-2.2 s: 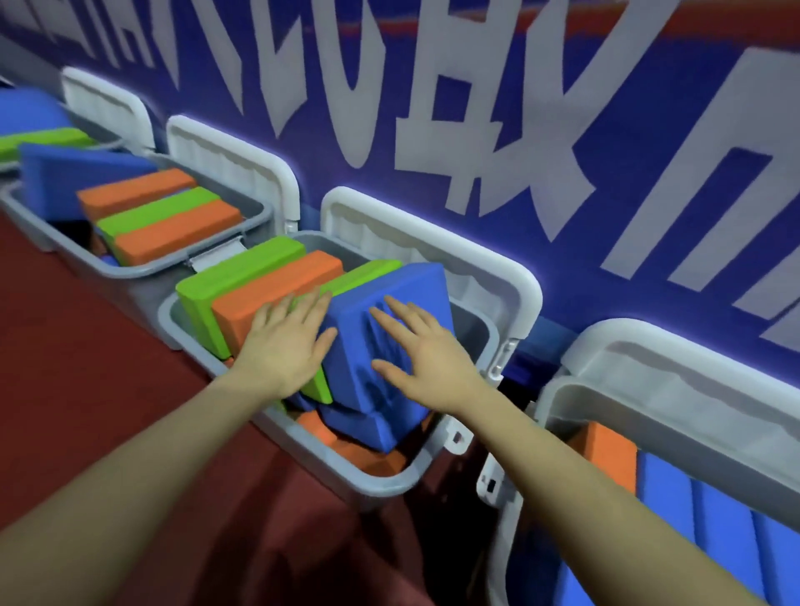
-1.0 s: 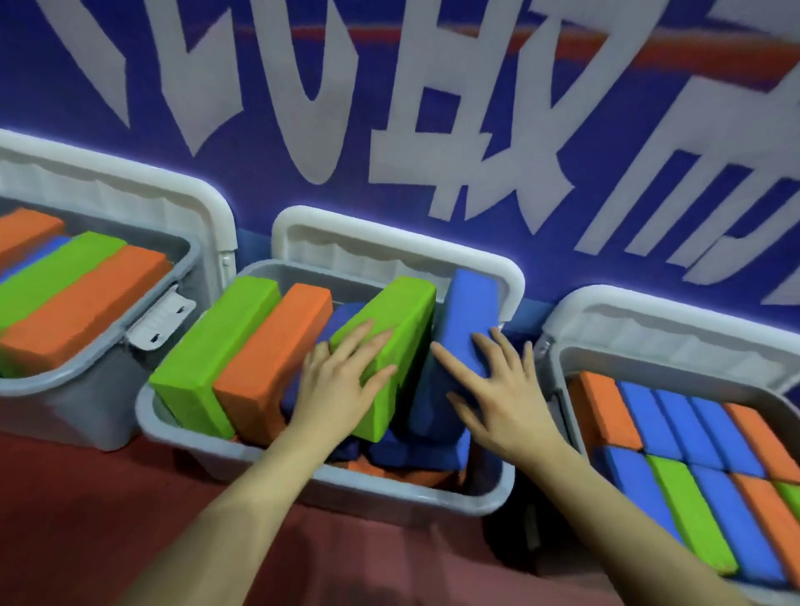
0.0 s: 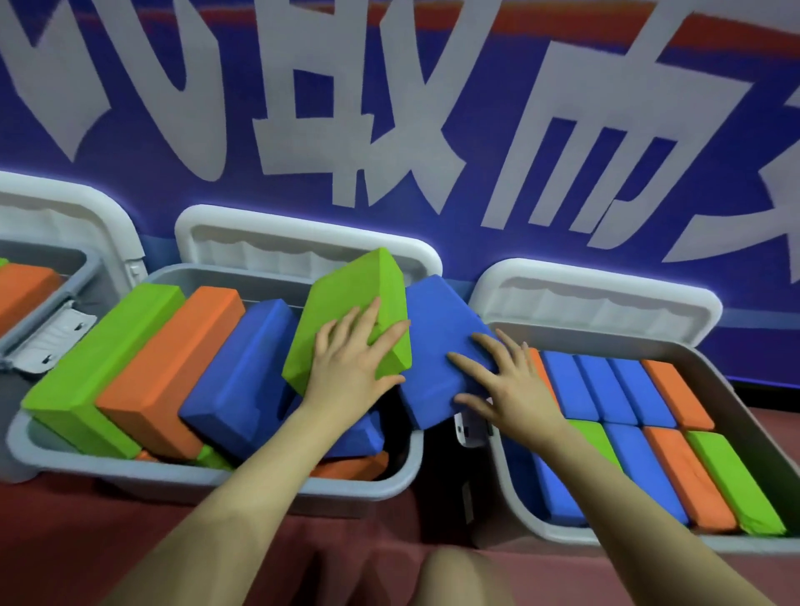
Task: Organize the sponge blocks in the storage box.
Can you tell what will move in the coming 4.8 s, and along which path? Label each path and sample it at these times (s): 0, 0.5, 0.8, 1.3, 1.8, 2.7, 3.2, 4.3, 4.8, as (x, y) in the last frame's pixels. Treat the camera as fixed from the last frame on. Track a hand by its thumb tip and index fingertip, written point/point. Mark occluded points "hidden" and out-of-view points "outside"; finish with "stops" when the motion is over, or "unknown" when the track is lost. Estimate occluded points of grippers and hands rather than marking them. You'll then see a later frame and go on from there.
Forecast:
blue sponge block: (444, 347) (448, 341) (489, 344) (488, 337) (490, 336) (476, 388) (462, 368) stops
green sponge block: (350, 319) (365, 322) (401, 314) (404, 317) (406, 311) (481, 292) (490, 323) (457, 323) (457, 323)
green sponge block: (100, 365) (100, 365) (100, 365) (100, 365) (100, 365) (100, 365) (100, 365) (112, 348) (120, 344)
orange sponge block: (172, 369) (172, 369) (172, 369) (172, 369) (172, 369) (172, 369) (172, 369) (172, 355) (177, 353)
left hand: (396, 391)/(402, 322) (384, 392)/(382, 325) (420, 386)/(434, 332) (423, 398)/(415, 326) (435, 384)/(414, 323) (497, 357)/(482, 322) (470, 358)/(451, 336) (72, 418)/(118, 340) (106, 383)/(128, 322)
right hand: (451, 387)/(453, 350) (399, 419)/(442, 374) (477, 395)/(486, 363) (467, 399)/(499, 349) (466, 393)/(487, 355) (536, 402)/(556, 353) (519, 349)/(521, 334) (120, 400)/(152, 363) (143, 389)/(156, 351)

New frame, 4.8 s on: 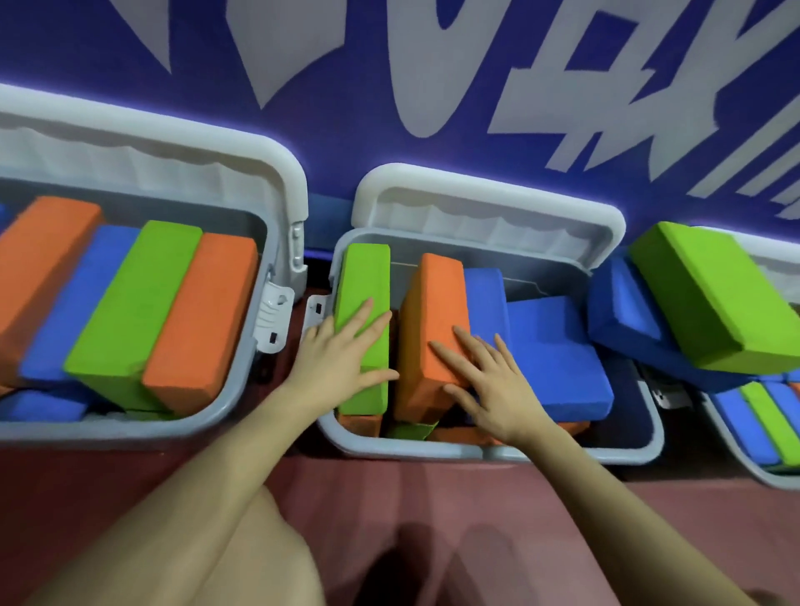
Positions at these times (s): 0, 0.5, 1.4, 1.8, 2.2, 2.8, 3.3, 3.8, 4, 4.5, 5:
green sponge block: (362, 325) (363, 323) (512, 187) (729, 153) (760, 204) (751, 222) (781, 223) stops
orange sponge block: (431, 335) (422, 332) (615, 242) outside outside outside (771, 309) stops
blue sponge block: (488, 312) (488, 312) (488, 312) (488, 312) (488, 312) (488, 312) (488, 312) (488, 312) (455, 357) (464, 341) (502, 339)
left hand: (399, 372)/(390, 306) (395, 368)/(390, 301) (600, 272)/(575, 216) outside outside outside outside (508, 303)/(477, 267) (435, 356)/(415, 323) (452, 376)/(448, 338) (505, 376)/(504, 332)
right hand: (442, 378)/(433, 337) (397, 401)/(401, 326) (604, 282)/(621, 217) outside outside outside outside (536, 304)/(522, 271) (447, 383)/(439, 333) (463, 406)/(459, 352) (518, 399)/(518, 347)

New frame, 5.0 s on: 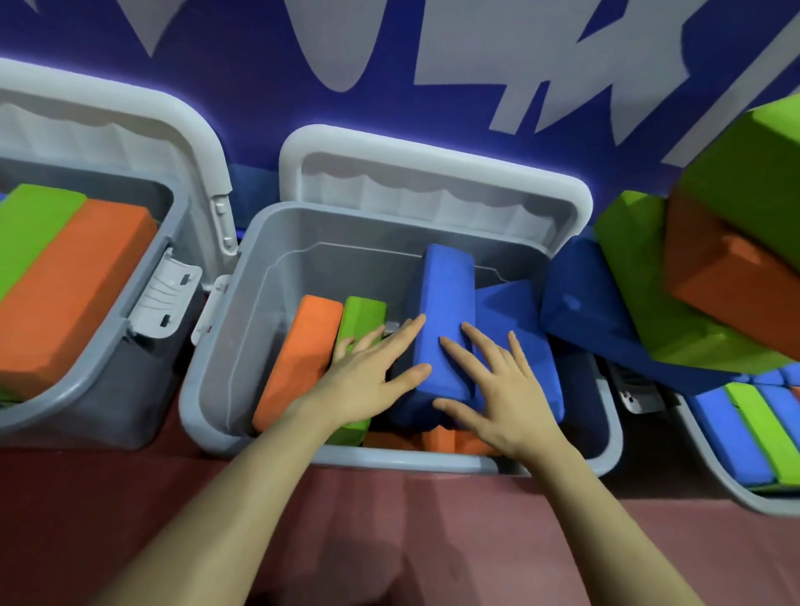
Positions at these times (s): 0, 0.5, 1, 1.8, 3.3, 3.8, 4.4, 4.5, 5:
blue sponge block: (438, 327) (450, 335) (429, 304) outside outside stops
orange sponge block: (298, 362) (298, 362) (298, 362) (298, 362) (298, 362) (298, 365) (306, 347) (305, 347) (310, 334)
green sponge block: (356, 356) (356, 356) (356, 356) (356, 356) (356, 356) (344, 364) (353, 344) (353, 345) (362, 327)
left hand: (425, 367)/(427, 315) (457, 413)/(448, 342) (425, 363)/(420, 312) outside (347, 305)/(346, 279) (305, 437)/(329, 350) (335, 359)/(335, 320) (338, 346)/(333, 317) (322, 347)/(300, 311)
right hand: (436, 395)/(445, 334) (462, 414)/(472, 345) (461, 351)/(466, 311) outside (380, 322)/(380, 293) (342, 432)/(332, 352) (346, 376)/(364, 321) (346, 365)/(364, 318) (361, 318)/(375, 295)

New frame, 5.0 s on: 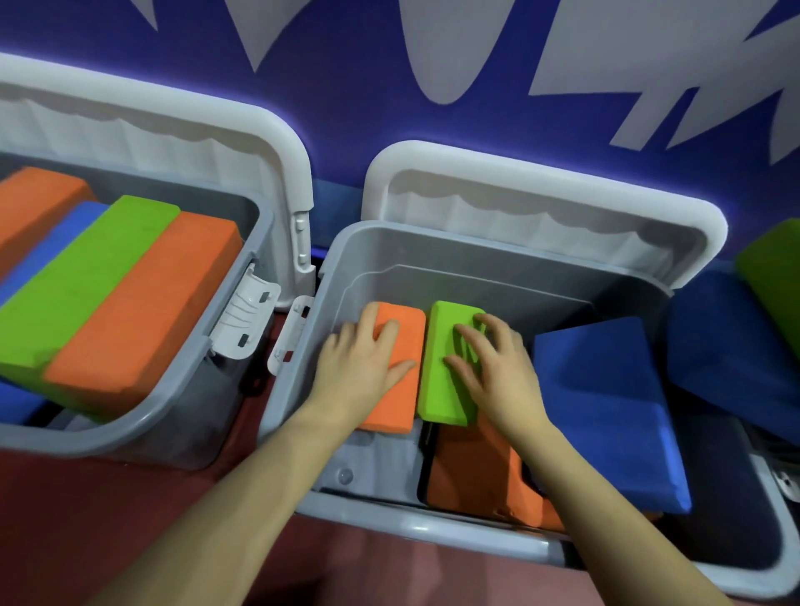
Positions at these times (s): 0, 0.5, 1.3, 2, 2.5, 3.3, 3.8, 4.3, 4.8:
blue sponge block: (610, 410) (610, 410) (610, 410) (610, 410) (605, 406) (575, 375) (576, 373) (524, 323) (357, 334)
orange sponge block: (391, 366) (379, 328) (389, 321) (377, 318) (388, 300) stops
green sponge block: (450, 362) (432, 340) (437, 332) (424, 323) (438, 326) stops
left hand: (401, 381)/(381, 339) (409, 364)/(397, 305) (400, 352)/(413, 279) (391, 369)/(398, 281) (480, 384)/(478, 310) (579, 455)/(585, 360) (589, 456)/(573, 357) (531, 415)/(543, 285) (352, 409)/(333, 253)
right hand: (448, 352)/(463, 326) (435, 360)/(439, 318) (417, 361)/(435, 297) (402, 365)/(415, 291) (535, 402)/(546, 371) (594, 448)/(620, 377) (630, 398)/(629, 342) (625, 296)/(624, 210) (391, 258)/(393, 194)

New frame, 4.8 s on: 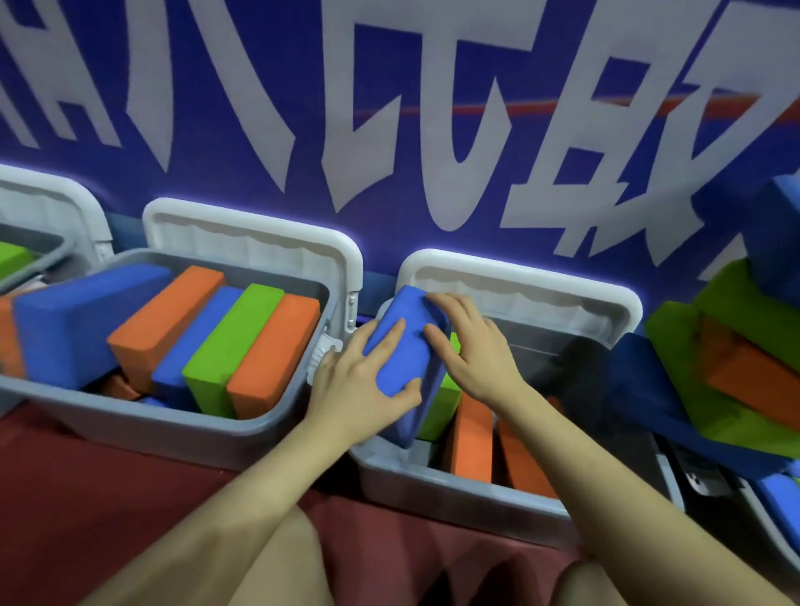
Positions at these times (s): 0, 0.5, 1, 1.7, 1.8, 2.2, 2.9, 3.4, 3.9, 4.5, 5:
blue sponge block: (408, 360) (411, 388) (410, 397) (411, 412) (413, 411) (404, 412) (403, 409) (398, 405) (405, 415) (400, 430) (395, 434)
orange sponge block: (472, 437) (472, 437) (470, 437) (469, 441) (472, 437) (475, 416) (481, 431) (455, 415) (451, 427) (443, 430) (443, 416)
left hand: (414, 380)/(401, 322) (433, 390)/(407, 346) (433, 403)/(418, 353) (438, 401)/(427, 354) (439, 403)/(427, 356) (432, 400)/(419, 357) (431, 409)/(419, 366) (427, 395)/(419, 354) (424, 400)/(421, 371) (429, 367)/(426, 345) (421, 378)/(419, 363)
right hand: (427, 324)/(426, 296) (434, 372)/(425, 348) (468, 395)/(465, 374) (474, 393)/(481, 374) (477, 388)/(486, 367) (456, 410)/(480, 395) (468, 421)/(488, 382) (443, 394)/(461, 359) (439, 410)/(457, 379) (441, 384)/(442, 363) (444, 382)/(439, 363)

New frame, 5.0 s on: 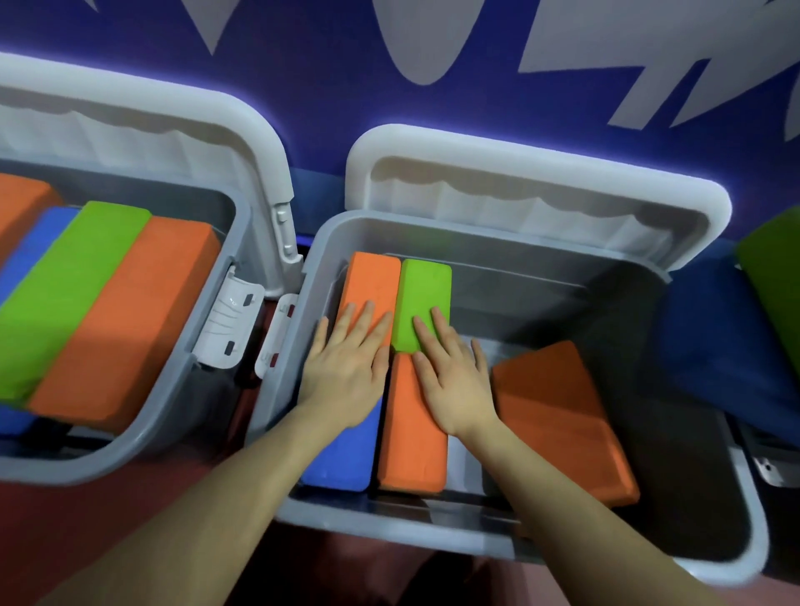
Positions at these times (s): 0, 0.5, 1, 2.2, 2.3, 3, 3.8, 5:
blue sponge block: (346, 431) (348, 423) (356, 413) stops
orange sponge block: (414, 425) (408, 424) (438, 456) stops
orange sponge block: (565, 419) (565, 419) (568, 433) (502, 414) (490, 387) (483, 345) (480, 327) (529, 406)
left hand: (385, 345)/(384, 316) (389, 338)/(388, 294) (548, 445)/(537, 399) (494, 421)/(460, 380) (479, 394)/(448, 363) (464, 359)/(469, 311) (470, 347)/(469, 296) (617, 274)/(609, 189)
right hand: (418, 353)/(414, 315) (410, 339)/(411, 307) (558, 452)/(589, 394) (508, 378)/(507, 342) (504, 365)/(513, 324) (470, 402)/(491, 321) (473, 367)/(480, 308) (693, 299)/(717, 198)

